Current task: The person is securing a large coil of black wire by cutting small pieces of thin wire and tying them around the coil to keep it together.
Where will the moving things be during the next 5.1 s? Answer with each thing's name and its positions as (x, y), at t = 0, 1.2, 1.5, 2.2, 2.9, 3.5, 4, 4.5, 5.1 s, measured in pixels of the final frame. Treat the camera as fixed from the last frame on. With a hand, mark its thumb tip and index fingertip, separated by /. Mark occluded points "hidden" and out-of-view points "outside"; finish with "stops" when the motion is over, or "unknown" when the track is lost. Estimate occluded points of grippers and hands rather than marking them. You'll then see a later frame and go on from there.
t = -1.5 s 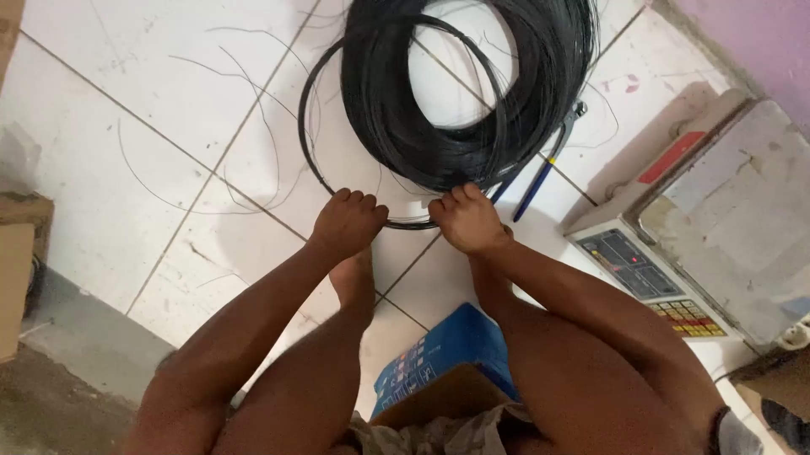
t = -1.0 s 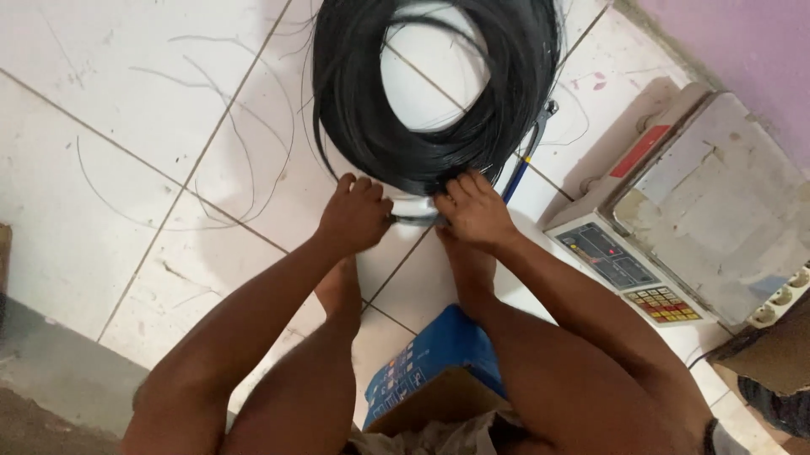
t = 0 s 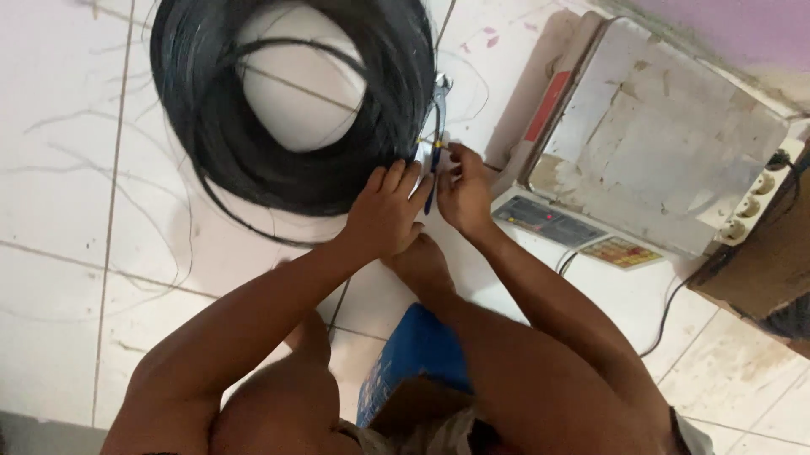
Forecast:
small coil of black wire: (297, 142) (297, 142) (310, 147) (231, 183) (296, 159) (299, 162) (295, 164) (304, 165) (303, 162)
blue-handled cutting pincers: (435, 136) (300, 201) (290, 223) (269, 220) (278, 197) (282, 214) (287, 211) stops
left hand: (419, 225)/(432, 178) (260, 217)/(203, 206) (268, 221)/(272, 218) (159, 227)/(179, 234) (233, 199)/(215, 203) (206, 185)/(217, 183) (204, 185)/(214, 183) (216, 188)/(220, 183) (216, 188)/(225, 186)
right hand: (447, 171)/(452, 144) (304, 223)/(296, 211) (301, 242)/(290, 234) (279, 244)/(270, 233) (289, 220)/(279, 203) (291, 230)/(272, 208) (301, 231)/(278, 208) (295, 232)/(274, 197) (297, 226)/(279, 215)

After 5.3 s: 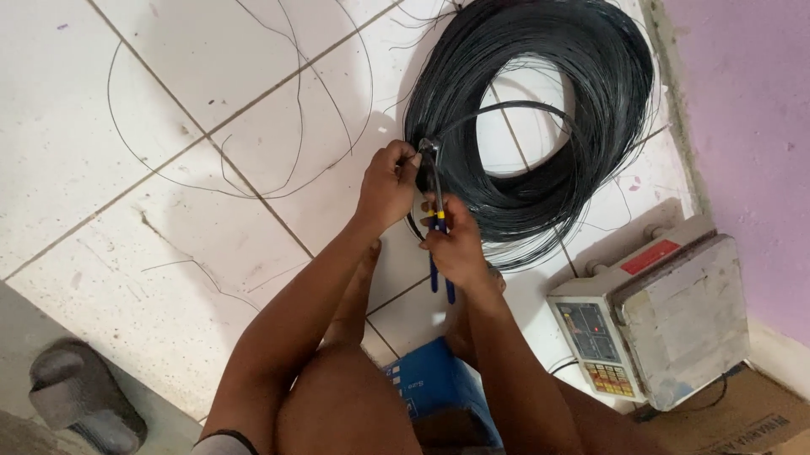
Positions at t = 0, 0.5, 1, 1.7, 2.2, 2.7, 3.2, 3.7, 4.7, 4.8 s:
small coil of black wire: (491, 185) (494, 187) (496, 188) (482, 205) (368, 174) (222, 150) (260, 154) (236, 180) outside outside
blue-handled cutting pincers: (438, 215) (456, 203) (453, 174) (444, 172) stops
left hand: (414, 157)/(415, 157) (435, 185)/(420, 149) (417, 166)/(416, 155) (403, 170)/(407, 148) (230, 210)/(216, 184) (190, 269)/(173, 265) (240, 264)/(234, 263) (235, 265)/(225, 235) (209, 439)/(215, 386) outside
right hand: (429, 237)/(427, 199) (449, 228)/(461, 187) (448, 193)/(457, 159) (395, 252)/(390, 255) (316, 291)/(312, 280) (288, 246)/(300, 250) (333, 245)/(345, 246) (271, 263)/(269, 241) (282, 377)/(242, 367) (306, 411)/(282, 411)

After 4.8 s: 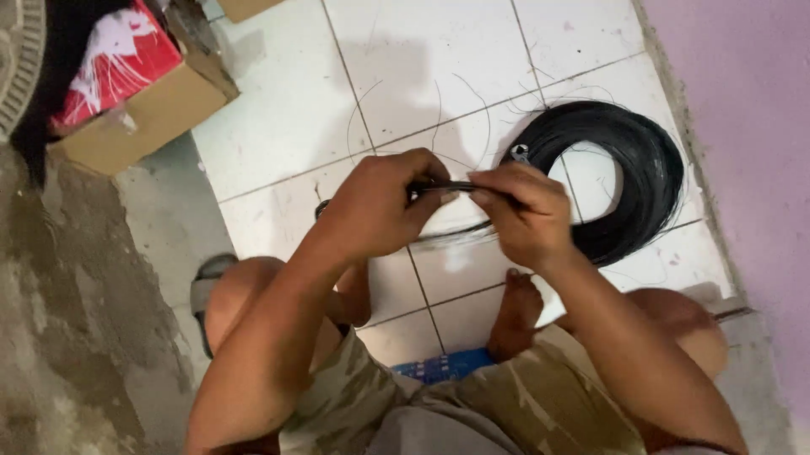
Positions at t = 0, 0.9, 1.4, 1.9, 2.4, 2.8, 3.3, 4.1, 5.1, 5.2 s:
small coil of black wire: (428, 210) (474, 209) (461, 212) (437, 214) (451, 232) (452, 224) (463, 206) (434, 223) (427, 227) (425, 228)
left hand: (442, 197)/(448, 181) (492, 208)/(483, 177) (464, 213)/(473, 201) (450, 219)/(455, 210) (467, 215)/(473, 212) (461, 211)/(469, 217) (466, 204)/(472, 203) (438, 203)/(445, 200) (441, 222)/(454, 213) (441, 221)/(454, 210)
right hand: (470, 193)/(469, 178) (533, 197)/(532, 194) (486, 220)/(494, 217) (475, 218)/(474, 201) (485, 216)/(487, 211) (485, 230)/(486, 216) (483, 207)/(480, 209) (462, 201)/(470, 199) (452, 229)/(445, 213) (455, 225)/(447, 209)

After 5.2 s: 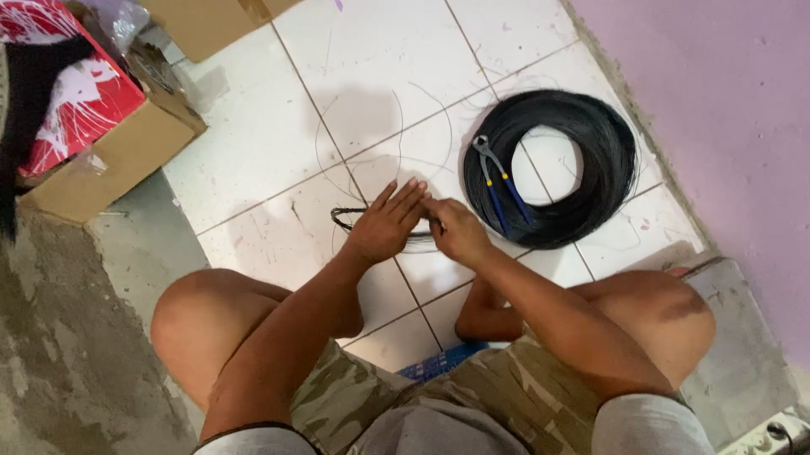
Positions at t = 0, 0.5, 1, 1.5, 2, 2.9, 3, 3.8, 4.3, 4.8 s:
small coil of black wire: (402, 225) (401, 228) (404, 232) (405, 232) (405, 230) (408, 234) (408, 234) (407, 201) (390, 198) (397, 199)
left hand: (416, 214)/(425, 202) (411, 216)/(412, 205) (411, 222)/(420, 209) (413, 225)/(413, 219) (412, 224)/(414, 220) (413, 226)/(422, 219) (413, 225)/(421, 218) (406, 195)/(412, 189) (408, 201)/(423, 189) (400, 187)/(405, 163)
right hand: (431, 219)/(421, 204) (415, 227)/(415, 208) (422, 219)/(421, 202) (430, 226)/(425, 220) (423, 226)/(424, 221) (441, 224)/(428, 202) (443, 225)/(427, 203) (432, 202)/(422, 188) (437, 210)/(428, 187) (440, 206)/(432, 184)

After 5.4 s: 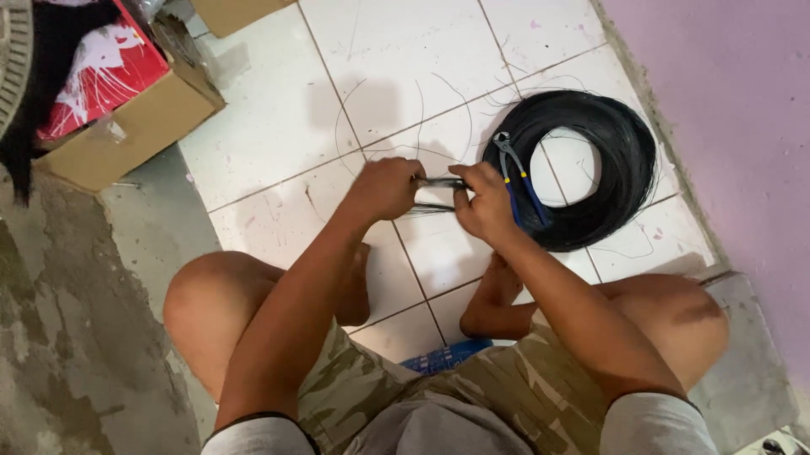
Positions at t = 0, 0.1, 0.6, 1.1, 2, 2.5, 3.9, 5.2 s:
small coil of black wire: (430, 193) (429, 197) (422, 196) (425, 207) (438, 199) (442, 202) (444, 214) (444, 203)
left hand: (418, 184)/(420, 183) (426, 187)/(429, 187) (425, 181)/(435, 178) (434, 189)/(442, 189) (439, 191)/(453, 174) (452, 198)/(453, 195) (453, 207)/(455, 193) (445, 198)/(447, 190)
right hand: (462, 187)/(450, 169) (450, 190)/(438, 174) (443, 191)/(441, 171) (439, 193)/(445, 184) (451, 196)/(459, 177) (453, 201)/(451, 192) (459, 199)/(460, 190) (462, 193)/(456, 184)

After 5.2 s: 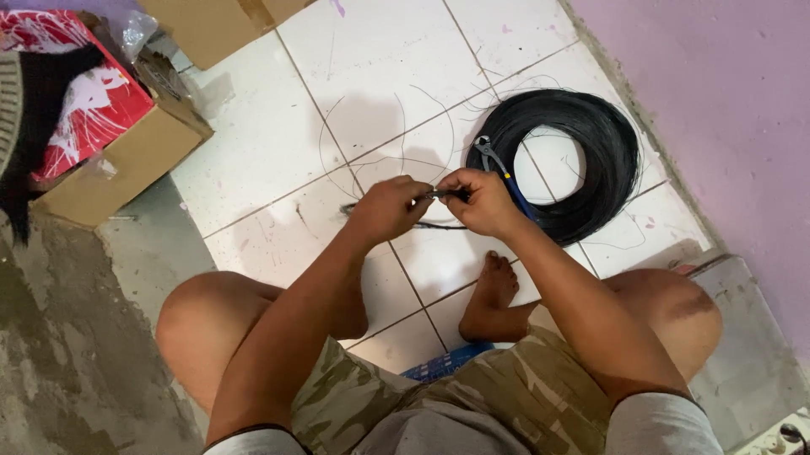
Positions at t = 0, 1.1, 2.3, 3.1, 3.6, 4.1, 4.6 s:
small coil of black wire: (428, 209) (419, 203) (420, 220) (421, 186) (423, 182) (424, 197) (407, 214)
left hand: (428, 203)/(430, 196) (401, 196)/(394, 192) (407, 238)/(406, 216) (396, 199)/(385, 158) (421, 191)/(420, 169) (417, 186)/(405, 143) (411, 177)/(407, 175)
right hand: (445, 198)/(438, 189) (466, 181)/(466, 175) (458, 182)/(466, 183) (486, 168)/(491, 153) (455, 177)/(463, 166) (453, 165)/(442, 146) (453, 186)/(441, 171)

